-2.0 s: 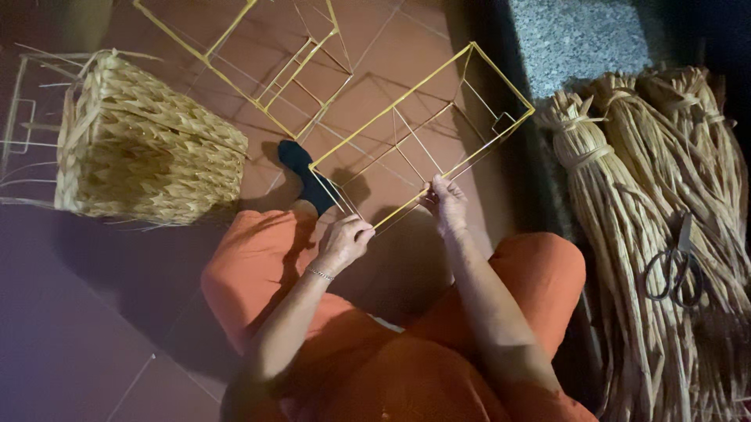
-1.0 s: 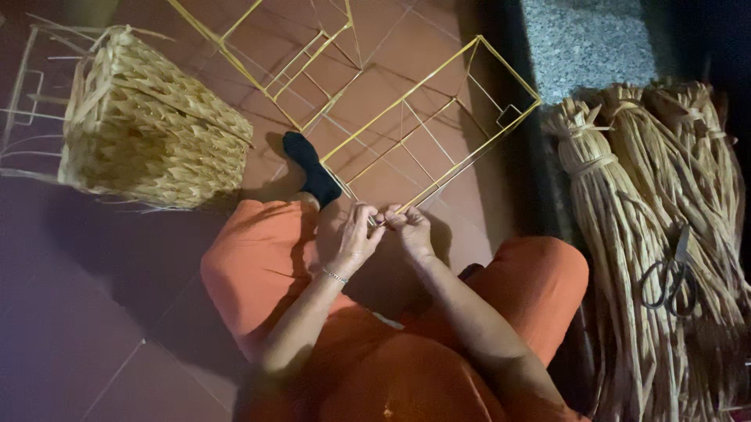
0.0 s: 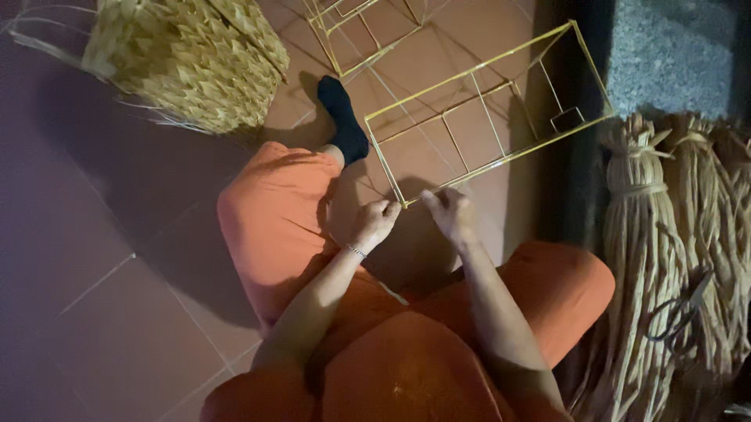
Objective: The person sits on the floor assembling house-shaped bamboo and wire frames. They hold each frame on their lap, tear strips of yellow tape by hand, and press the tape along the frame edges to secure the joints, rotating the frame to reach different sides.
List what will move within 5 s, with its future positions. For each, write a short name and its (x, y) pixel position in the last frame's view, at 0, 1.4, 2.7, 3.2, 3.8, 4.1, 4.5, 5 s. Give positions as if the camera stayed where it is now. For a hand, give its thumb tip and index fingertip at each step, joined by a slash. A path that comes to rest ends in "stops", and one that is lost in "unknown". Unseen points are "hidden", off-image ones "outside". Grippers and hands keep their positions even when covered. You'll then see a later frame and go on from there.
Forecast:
yellow-taped rectangular wire frame: (486, 120) (501, 107) (482, 134) (485, 134) (491, 136) (493, 136) (507, 133) (513, 129)
roll of yellow tape: hidden (573, 184) (343, 177) (351, 173) hidden hidden hidden (373, 189)
left hand: (402, 199)/(392, 212) (548, 177)/(552, 186) (372, 189)/(350, 182) (381, 178)/(361, 163) (398, 184)/(392, 181) (402, 185)/(396, 181) (427, 199)/(419, 193) (436, 204)/(444, 194)
right hand: (424, 193)/(435, 193) (613, 180)/(597, 174) (562, 196)/(556, 199) (566, 195)/(560, 195) (517, 198)/(528, 191) (521, 203)/(535, 197) (603, 185)/(608, 177) (496, 200)/(503, 185)

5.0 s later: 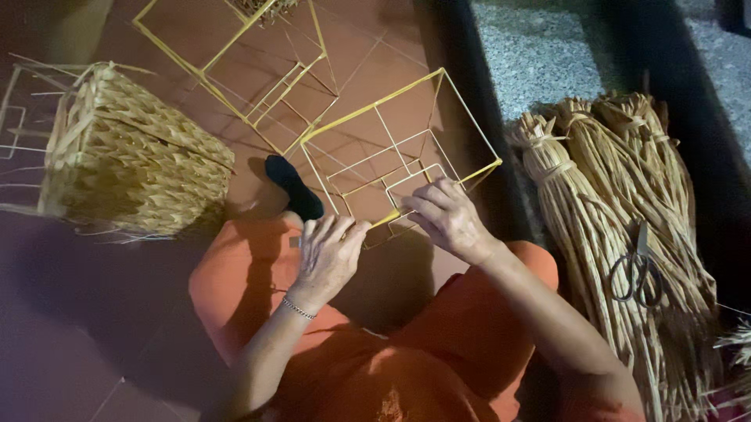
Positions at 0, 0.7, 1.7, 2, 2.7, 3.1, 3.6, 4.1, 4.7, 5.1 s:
yellow-taped rectangular wire frame: (399, 158) (392, 157) (395, 162) (395, 162) (393, 162) (389, 161) (396, 152) (363, 161) (388, 162) (386, 165)
roll of yellow tape: (300, 241) (310, 251) (309, 268) (315, 261) (310, 253) (329, 250) (358, 229) (423, 189) (376, 221) (311, 248)
left hand: (361, 238)/(364, 227) (387, 236)/(380, 225) (392, 222)/(384, 230) (395, 222)/(389, 225) (321, 250)/(325, 249) (325, 242)/(328, 245) (336, 225)/(348, 243) (406, 186)/(417, 196) (376, 213)/(376, 226) (302, 240)/(299, 250)
right hand: (410, 219)/(407, 205) (394, 223)/(398, 217) (434, 207)/(438, 197) (434, 206)/(439, 199) (424, 201)/(426, 182) (340, 238)/(339, 226) (368, 191)/(370, 195) (466, 153)/(463, 154) (485, 162)/(485, 164) (486, 158)/(490, 153)

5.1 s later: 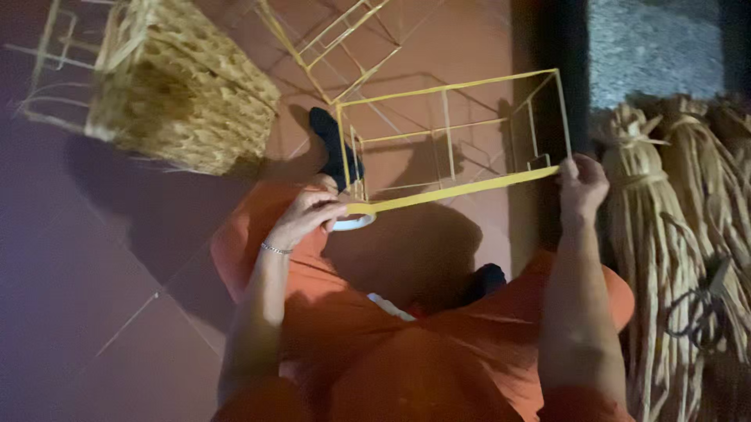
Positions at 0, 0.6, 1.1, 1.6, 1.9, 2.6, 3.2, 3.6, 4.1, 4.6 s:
yellow-taped rectangular wire frame: (449, 141) (451, 136) (452, 137) (453, 132) (468, 127) (462, 136) (471, 128) (472, 131) (467, 130) (493, 110)
left hand: (344, 207)/(339, 216) (347, 194)/(333, 191) (346, 193)/(352, 185) (367, 197)/(365, 196) (397, 217)/(393, 215) (400, 227)/(395, 224) (409, 219)/(406, 219) (412, 217)/(408, 218) (409, 216)/(403, 217) (442, 190)/(431, 192)
right hand: (565, 152)/(571, 147) (566, 153)/(569, 151) (572, 151)/(583, 163) (539, 146)/(546, 151) (497, 152)/(495, 157) (581, 114)/(571, 117) (502, 149)/(495, 151) (441, 187)/(436, 184) (413, 215)/(412, 208) (706, 279)/(717, 280)

